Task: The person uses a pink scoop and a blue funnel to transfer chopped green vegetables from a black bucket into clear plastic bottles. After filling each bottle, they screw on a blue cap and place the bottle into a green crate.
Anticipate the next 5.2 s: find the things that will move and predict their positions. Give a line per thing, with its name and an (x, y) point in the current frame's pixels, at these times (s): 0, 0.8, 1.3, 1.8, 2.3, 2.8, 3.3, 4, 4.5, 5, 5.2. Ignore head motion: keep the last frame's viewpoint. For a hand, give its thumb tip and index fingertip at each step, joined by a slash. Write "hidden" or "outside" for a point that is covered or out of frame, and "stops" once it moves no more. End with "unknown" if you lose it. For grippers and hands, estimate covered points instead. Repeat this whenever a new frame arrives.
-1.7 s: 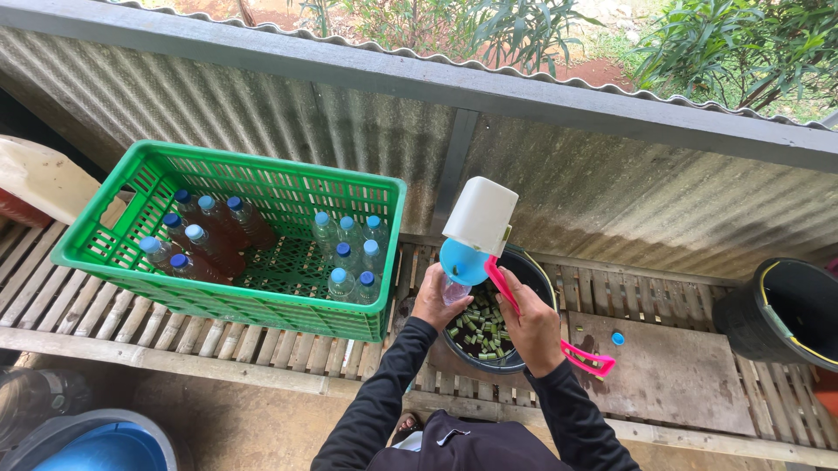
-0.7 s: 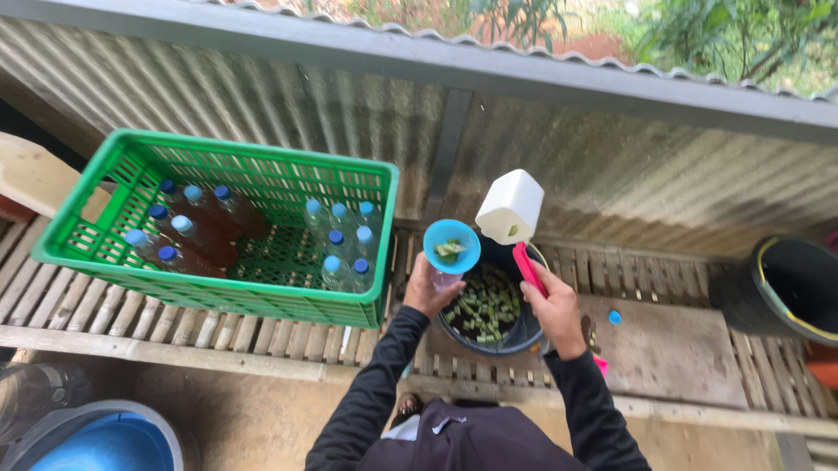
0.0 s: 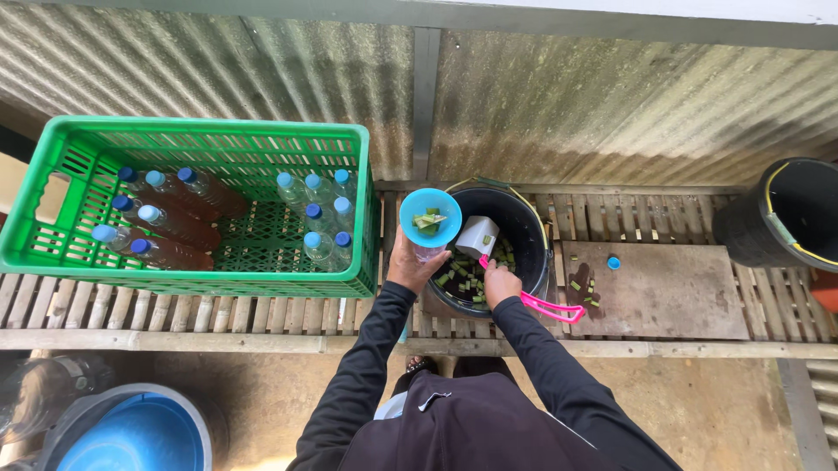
white scoop with pink handle: (478, 238) (473, 239) (490, 180) (444, 154) (436, 159) stops
right hand: (493, 269)/(494, 258) (500, 277)/(497, 263) (522, 247)/(515, 227) (496, 228)/(488, 200) (486, 235)/(483, 204) (487, 235)/(483, 205) (483, 236)/(481, 204) stops

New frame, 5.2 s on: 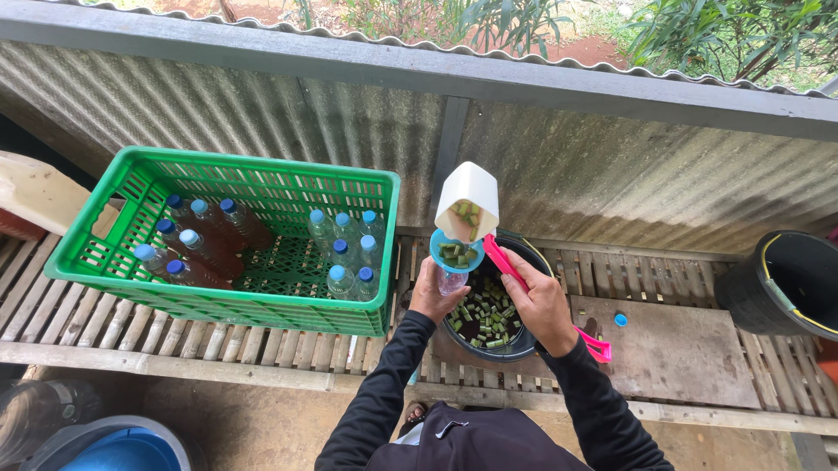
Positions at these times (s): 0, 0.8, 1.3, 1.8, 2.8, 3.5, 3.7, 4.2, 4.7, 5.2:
white scoop with pink handle: (467, 203) (467, 202) (468, 199) (468, 197) (468, 197) (490, 293) (482, 284) stops
blue funnel: (456, 253) (456, 252) (456, 251) (456, 251) (456, 251) (449, 250) (446, 250) (457, 253) (493, 247) (491, 255)
right hand: (504, 277)/(506, 249) (502, 277)/(506, 247) (502, 276)/(505, 246) (503, 274)/(506, 245) (500, 276)/(503, 246) (508, 312)/(507, 305) (500, 289)/(500, 268) (472, 279)/(472, 269) (517, 261)/(509, 262) (511, 263)/(504, 271)

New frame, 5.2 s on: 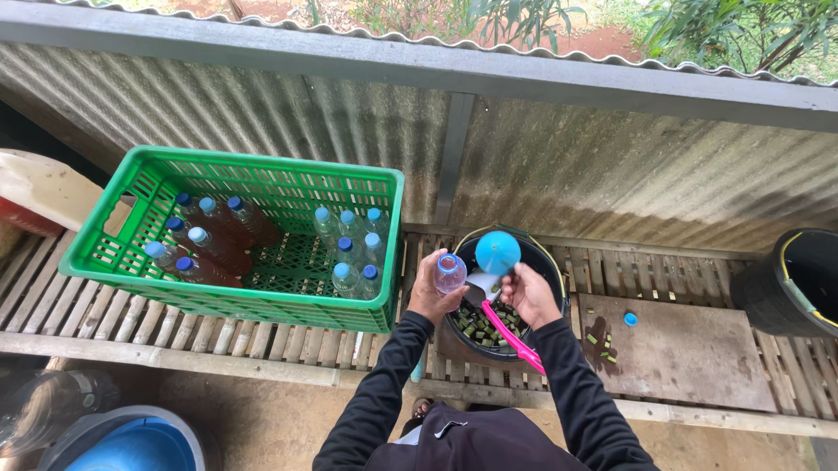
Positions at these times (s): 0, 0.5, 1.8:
blue funnel: (498, 253) (490, 236) (458, 252)
right hand: (518, 262)/(511, 269) (514, 254)/(514, 252) (499, 316)/(504, 318)

